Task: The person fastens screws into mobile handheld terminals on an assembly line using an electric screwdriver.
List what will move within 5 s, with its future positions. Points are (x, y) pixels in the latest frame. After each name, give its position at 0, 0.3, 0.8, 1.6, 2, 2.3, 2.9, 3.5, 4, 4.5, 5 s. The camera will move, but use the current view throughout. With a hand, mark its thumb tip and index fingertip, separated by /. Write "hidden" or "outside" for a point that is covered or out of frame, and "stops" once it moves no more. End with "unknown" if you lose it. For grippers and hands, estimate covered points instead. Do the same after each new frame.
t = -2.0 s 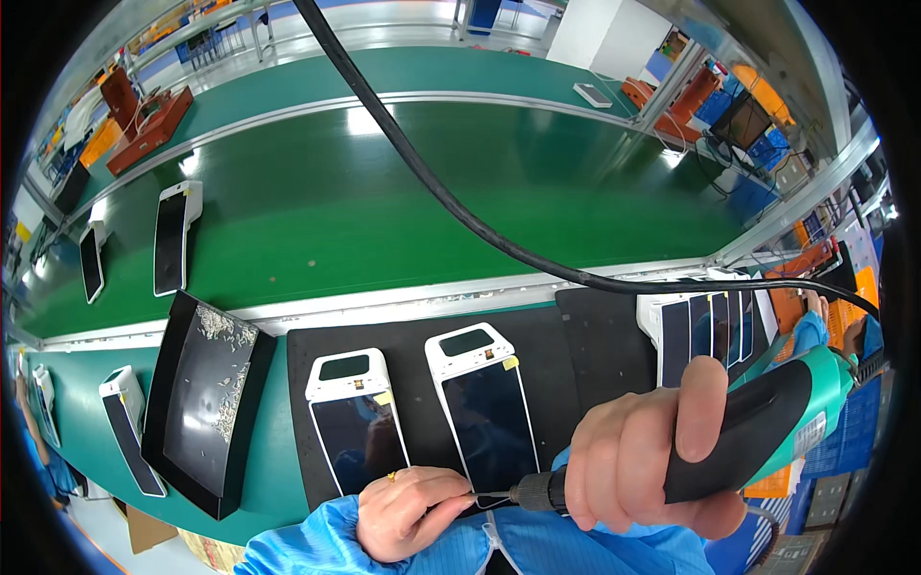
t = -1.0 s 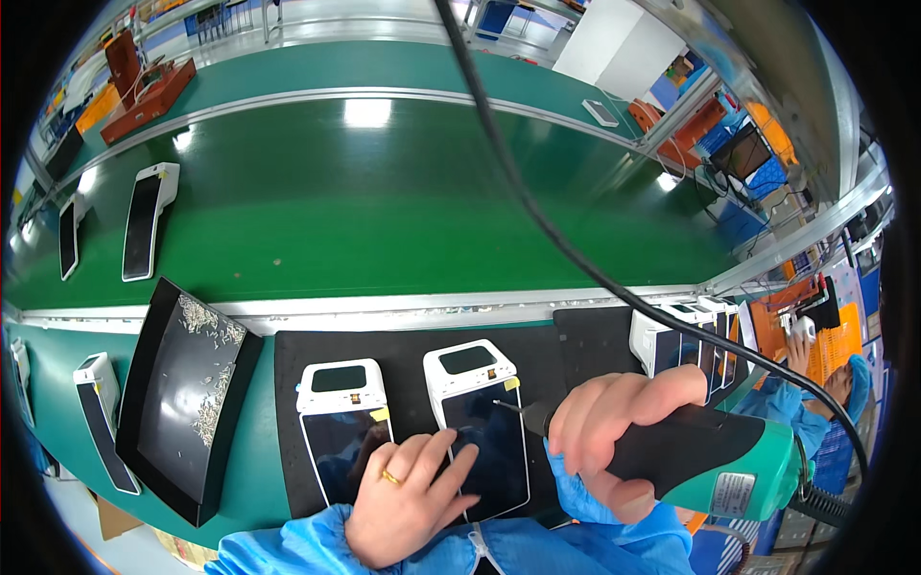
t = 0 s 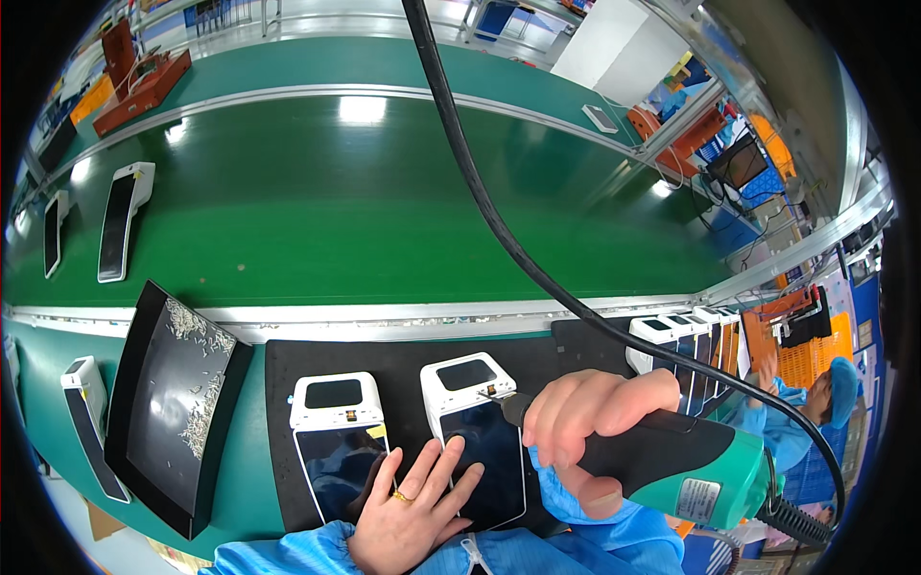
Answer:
green and black electric screwdriver: (655, 453) (640, 443) (701, 435) (706, 453) (687, 452) (702, 436) (695, 479) (690, 504) (677, 501) (628, 489) (613, 486)
left hand: (470, 524)/(479, 475) (472, 522)/(471, 482) (297, 458)/(286, 431) (171, 364)/(177, 381) (175, 362)/(178, 362) (223, 434)/(230, 420) (450, 505)/(444, 489) (471, 518)/(455, 507) (448, 493)/(439, 446) (475, 518)/(475, 475) (467, 518)/(475, 477)
right hand: (579, 522)/(612, 411) (536, 508)/(583, 409) (697, 481)/(675, 364) (668, 512)/(656, 402) (680, 498)/(669, 389) (692, 457)/(673, 384) (712, 522)/(712, 429) (679, 571)/(658, 482) outside/(623, 456) (542, 554)/(592, 435) (529, 558)/(570, 442)

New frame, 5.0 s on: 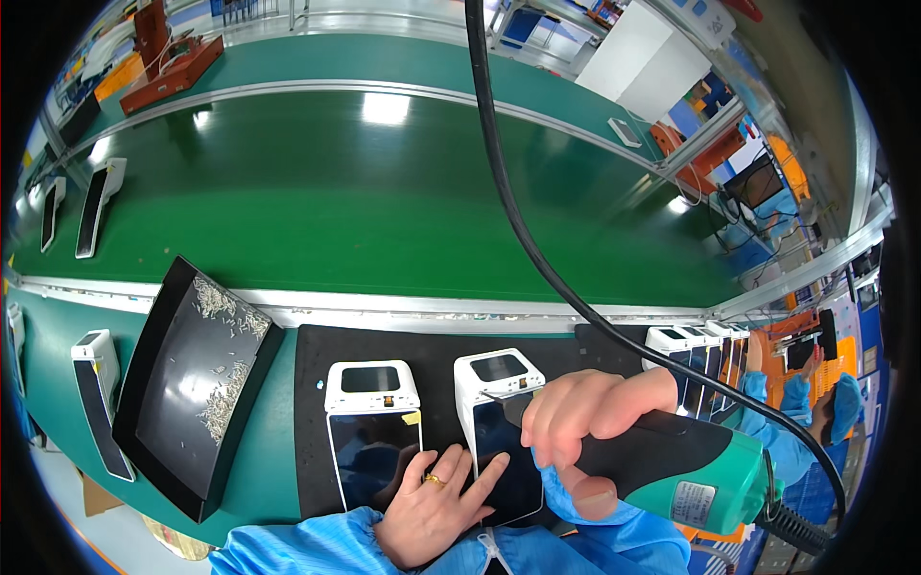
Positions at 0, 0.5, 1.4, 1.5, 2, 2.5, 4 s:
green and black electric screwdriver: (651, 457) (632, 432) (758, 487) (758, 486) (773, 485) (757, 474) (656, 549)
white handheld terminal with dark screen: (501, 433) (501, 433) (541, 408) (551, 406) (532, 325) (403, 210) (217, 216)
left hand: (485, 509)/(497, 469) (485, 513)/(501, 457) (527, 445)/(498, 372) (526, 430)/(506, 365) (485, 316)/(495, 276) (377, 178)/(380, 155) (385, 487)/(384, 479)
right hand: (571, 530)/(613, 416) (516, 458)/(573, 385) (746, 519)/(744, 456) (751, 522)/(755, 458) (783, 513)/(787, 455) (772, 493)/(772, 442) outside/(669, 542)

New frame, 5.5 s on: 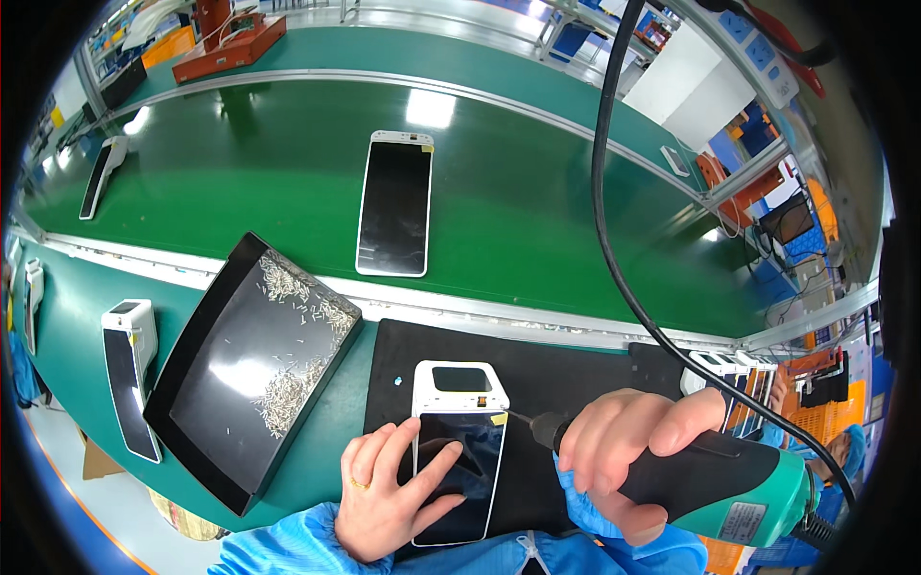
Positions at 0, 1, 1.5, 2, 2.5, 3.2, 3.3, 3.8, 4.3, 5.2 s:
green and black electric screwdriver: (688, 471) (671, 464) (698, 471) (727, 490) (723, 471) (715, 488) (712, 489) (704, 488) (687, 467) (652, 474)
left hand: (449, 499)/(452, 455) (456, 502)/(456, 447) (464, 500)/(461, 448) (291, 391)/(288, 379) (286, 382)/(292, 367) (460, 493)/(473, 479) (466, 495)/(477, 476) (480, 491)/(487, 474) (448, 489)/(444, 443) (462, 499)/(463, 445)
right hand: (623, 553)/(672, 432) (552, 521)/(604, 428) (611, 531)/(657, 425) (695, 548)/(711, 450) (692, 542)/(705, 437) outside/(722, 497) outside/(722, 491) (655, 555)/(673, 488) (638, 550)/(671, 420) (571, 550)/(614, 437)

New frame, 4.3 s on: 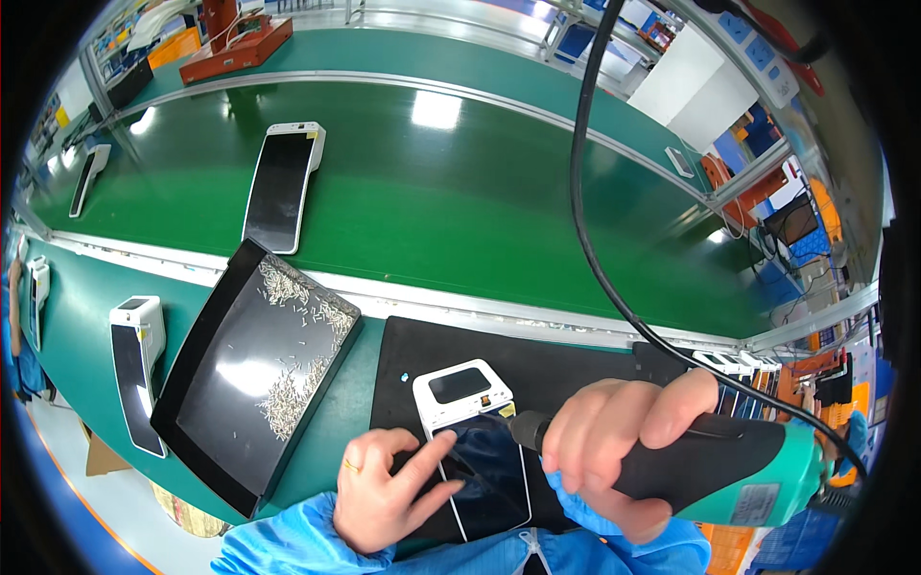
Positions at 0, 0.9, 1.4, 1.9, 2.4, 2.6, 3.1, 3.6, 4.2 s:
green and black electric screwdriver: (684, 463) (648, 469) (624, 474) (713, 493) (708, 482) (710, 482) (718, 499) (706, 512) (705, 523)
left hand: (449, 487)/(446, 440) (463, 497)/(465, 443) (463, 496)/(466, 444) (283, 402)/(283, 391) (286, 388)/(277, 386) (273, 370)/(254, 382) (449, 508)/(445, 502) (467, 519)/(459, 509) (480, 520)/(472, 511)
right hand: (634, 546)/(667, 416) (569, 545)/(611, 431) (487, 502)/(526, 435) (669, 563)/(690, 437) (664, 556)/(678, 434) (663, 559)/(682, 435) (724, 563)/(714, 476) outside/(691, 501) outside/(654, 545)

